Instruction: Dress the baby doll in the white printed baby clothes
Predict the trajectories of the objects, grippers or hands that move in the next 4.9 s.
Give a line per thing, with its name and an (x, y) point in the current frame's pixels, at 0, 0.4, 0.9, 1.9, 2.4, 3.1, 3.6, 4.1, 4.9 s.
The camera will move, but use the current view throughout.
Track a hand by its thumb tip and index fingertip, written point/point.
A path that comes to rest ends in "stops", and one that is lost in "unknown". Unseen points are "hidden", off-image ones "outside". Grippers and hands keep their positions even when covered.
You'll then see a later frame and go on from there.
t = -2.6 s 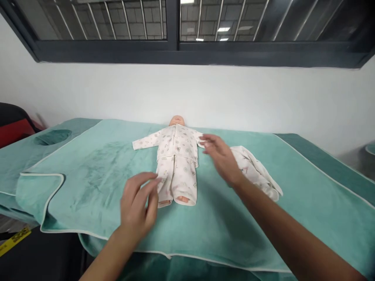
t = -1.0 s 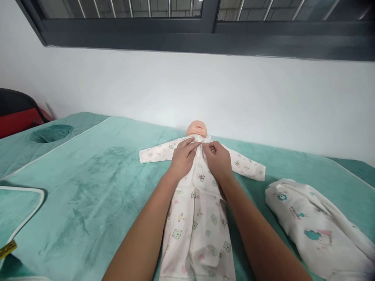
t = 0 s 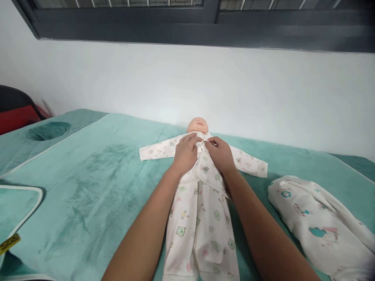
white printed long-sleeved baby top: (202, 162) (201, 161) (199, 160) (203, 160) (218, 157) (199, 153) (169, 156) (168, 157) (174, 162)
left hand: (193, 146)/(204, 140) (198, 155)/(203, 154) (197, 155)/(205, 155) (202, 156)/(204, 155) (177, 145)/(177, 146) (175, 142)/(174, 137) (164, 139)/(166, 140) (164, 139)/(166, 135) (160, 147)/(164, 139)
right hand: (207, 143)/(206, 145) (206, 151)/(210, 152) (203, 162)/(209, 166) (209, 156)/(209, 159) (239, 151)/(232, 155) (211, 147)/(210, 139) (178, 144)/(174, 140) (173, 146)/(168, 141) (185, 139)/(179, 134)

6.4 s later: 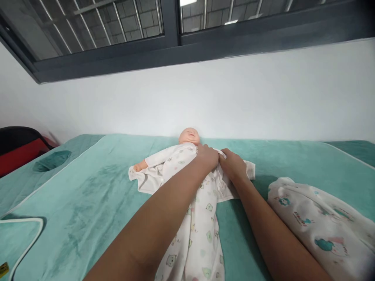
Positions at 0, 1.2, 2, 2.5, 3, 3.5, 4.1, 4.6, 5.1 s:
white printed long-sleeved baby top: (224, 180) (217, 175) (212, 176) stops
white printed baby pants: (196, 230) (196, 230) (183, 220) (184, 226) (182, 234) (181, 236) (181, 245) (177, 257) (176, 272)
left hand: (213, 165)/(214, 159) (202, 155)/(203, 148) (162, 167)/(160, 161) (164, 179)/(159, 167) (159, 174)/(154, 182) (157, 200)/(152, 197) (158, 236)/(154, 225) outside/(156, 247) outside
right hand: (220, 154)/(219, 155) (232, 149)/(233, 144) (187, 164)/(190, 155) (188, 166)/(193, 166) (190, 168)/(202, 174) (195, 191)/(207, 195) (193, 229)/(199, 225) outside/(192, 233) outside

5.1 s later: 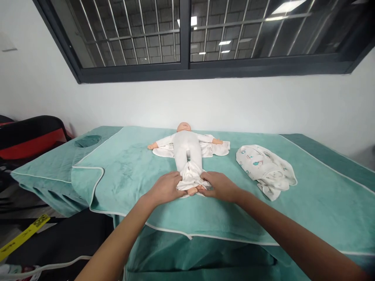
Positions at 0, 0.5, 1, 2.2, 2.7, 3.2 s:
white printed baby pants: (191, 179) (200, 193) (194, 188) (192, 142) (198, 152) (193, 160)
left hand: (190, 191)/(185, 186) (197, 199)/(197, 196) (189, 189)/(190, 188) (190, 108)/(180, 108) (171, 104)/(167, 108) (196, 155)/(199, 145)
right hand: (200, 190)/(202, 183) (205, 193)/(209, 190) (204, 187)/(205, 185) (197, 118)/(195, 117) (194, 105)/(205, 113) (180, 100)/(189, 102)

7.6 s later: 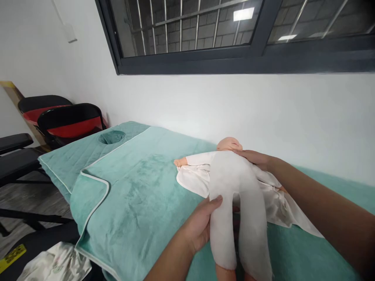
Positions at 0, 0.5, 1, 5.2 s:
baby doll: (233, 180) (170, 149) (155, 148) (169, 166)
left hand: (222, 197)/(230, 197) (160, 159)/(173, 165) (145, 153)/(150, 161) unknown

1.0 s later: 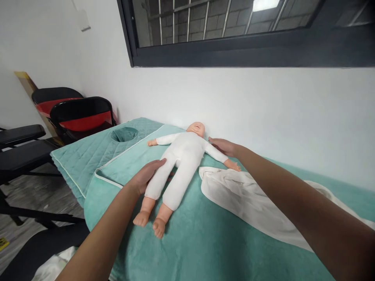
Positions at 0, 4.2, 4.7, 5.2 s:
baby doll: (183, 155) (216, 188) stops

